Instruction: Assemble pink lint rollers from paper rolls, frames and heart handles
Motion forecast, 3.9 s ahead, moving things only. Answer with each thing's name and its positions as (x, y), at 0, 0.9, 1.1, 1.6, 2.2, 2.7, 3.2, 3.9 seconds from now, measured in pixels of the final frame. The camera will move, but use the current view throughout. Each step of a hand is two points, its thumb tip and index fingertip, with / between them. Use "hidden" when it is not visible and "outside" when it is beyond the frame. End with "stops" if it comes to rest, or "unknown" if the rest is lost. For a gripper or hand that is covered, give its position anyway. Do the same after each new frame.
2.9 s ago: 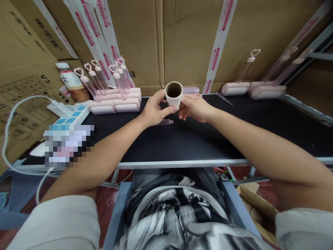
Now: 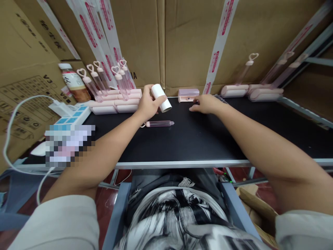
white paper roll: (161, 98) (165, 99) (166, 100) (167, 97) (160, 95) (162, 97) (170, 99) (176, 105)
pink roller frame: (187, 99) hidden hidden hidden (190, 99) (191, 102) (187, 109) (187, 114)
right hand: (191, 109)/(193, 104) (172, 107)/(172, 97) (172, 110)/(169, 100) (171, 110)/(170, 96) (201, 99)/(199, 96) (200, 94)/(195, 93) (186, 90)/(185, 86) (182, 89)/(184, 93)

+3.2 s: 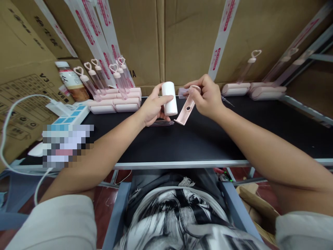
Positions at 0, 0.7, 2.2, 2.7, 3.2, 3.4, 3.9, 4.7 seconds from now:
white paper roll: (170, 98) (176, 104) (180, 111) (182, 110) (176, 104) (151, 89) (155, 95) (161, 102)
pink roller frame: (187, 108) (187, 114) (188, 115) (188, 115) (183, 107) (161, 91) (164, 97) (168, 107)
clear pink heart handle: (162, 123) (162, 123) (162, 123) (162, 123) (162, 123) (162, 123) (182, 113) (177, 112)
left hand: (174, 98)/(169, 84) (184, 105)/(176, 88) (181, 121)/(181, 93) (181, 124)/(185, 87) (175, 112)/(177, 81) (164, 90)/(156, 74) (165, 96)/(164, 80) (173, 107)/(169, 91)
right hand: (187, 89)/(186, 85) (182, 88)/(184, 92) (190, 85)/(186, 93) (198, 91)/(185, 95) (197, 84)/(187, 92) (169, 114)/(170, 111) (176, 103)/(177, 101) (169, 110)/(174, 119)

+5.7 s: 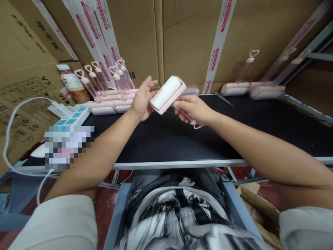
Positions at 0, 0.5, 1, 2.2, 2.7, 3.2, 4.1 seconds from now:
white paper roll: (166, 93) (165, 72) (175, 88) (178, 101) (179, 102) hidden hidden
pink roller frame: (172, 99) (165, 83) (170, 95) (172, 104) (174, 106) (172, 103) (135, 95)
clear pink heart handle: (187, 115) (164, 103) (161, 103) (163, 107) (165, 108) (160, 103) (113, 79)
translucent purple roller cover: (190, 92) (185, 93) hidden (185, 97) (184, 101) (180, 100) (141, 104)
left hand: (161, 85)/(163, 86) (171, 94)/(169, 97) (169, 105)/(166, 102) (167, 112)/(168, 108) (169, 113)/(170, 110) (166, 105)/(160, 100) (109, 72)/(102, 74)
right hand: (169, 100)/(176, 109) (181, 93)/(179, 90) unknown

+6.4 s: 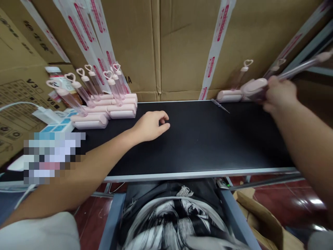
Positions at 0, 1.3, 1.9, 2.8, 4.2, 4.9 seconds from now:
pink roller frame with clear handle tube: (262, 86) (177, 101) (154, 110) (154, 117) (166, 144) (168, 144)
translucent purple roller cover: (252, 91) hidden (162, 110) stops
white paper roll: hidden (163, 101) (145, 109) (146, 112) (160, 133) (162, 134)
pink heart-shaped handle cap: (324, 56) (214, 99) (187, 114) (186, 126) hidden hidden
left hand: (169, 125)/(168, 122) (179, 103)/(169, 91) (158, 108)/(151, 99) (161, 115)/(154, 102) (174, 139)/(171, 125) (179, 133)/(172, 128)
right hand: (260, 80)/(250, 79) (193, 89)/(181, 104) (185, 106)/(187, 117) (180, 131)/(178, 131) (180, 130)/(175, 117) (179, 133)/(178, 127)

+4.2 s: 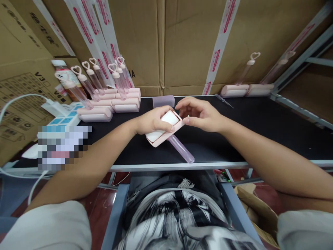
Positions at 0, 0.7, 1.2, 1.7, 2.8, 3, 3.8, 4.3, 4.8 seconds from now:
pink roller frame with clear handle tube: (169, 134) (171, 136) (179, 131) stops
white paper roll: (163, 126) (165, 127) (155, 109) (167, 103) (170, 102) (169, 101) (168, 100) (182, 89) (179, 88)
round pink end cap: hidden hidden hidden hidden (186, 106) (186, 102) (179, 112) stops
round pink end cap: hidden hidden hidden hidden hidden hidden (152, 100) (157, 106) (165, 113)
left hand: (177, 131)/(174, 118) (182, 126)/(175, 122) (157, 92)/(153, 98) (160, 84)/(155, 94) (167, 99)/(151, 97) (167, 98)/(149, 96) (163, 91)/(151, 99) (165, 106)/(160, 110) (167, 104)/(162, 102)
right hand: (183, 121)/(178, 110) (181, 126)/(181, 120) (182, 119)/(180, 118) (178, 112)/(171, 107) (183, 105)/(179, 100) (184, 101)/(183, 96) (174, 105)/(173, 96) (186, 84)/(187, 89) (185, 85)/(183, 91)

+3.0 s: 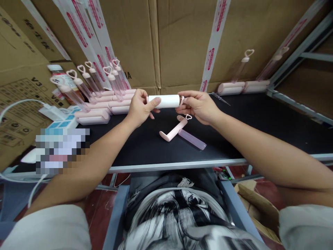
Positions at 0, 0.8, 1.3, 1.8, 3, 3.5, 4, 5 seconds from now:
translucent purple roller cover: (160, 102) (160, 102) (160, 102) (160, 102) (166, 97) (162, 96) stops
white paper roll: (164, 101) (163, 100) (177, 89) (174, 87) (146, 86) (149, 93) stops
round pink end cap: (182, 101) (176, 111) (176, 111) (176, 111) (176, 111) (176, 111) (175, 110) (169, 103)
round pink end cap: hidden (148, 101) (153, 106) (162, 113) (162, 113) (162, 113) (163, 114) hidden
left hand: (162, 98)/(144, 96) (158, 92)/(147, 99) (161, 107)/(157, 110) (164, 104)/(159, 102) (150, 84)/(147, 76) (150, 90)/(148, 83) (159, 117)/(165, 116) (168, 110)/(166, 113)
right hand: (179, 101)/(178, 95) (169, 104)/(169, 95) (181, 83)/(183, 89) (181, 84)/(179, 90) (169, 98)/(166, 93) (165, 100)/(161, 93) (179, 111)/(174, 117) (180, 108)/(175, 109)

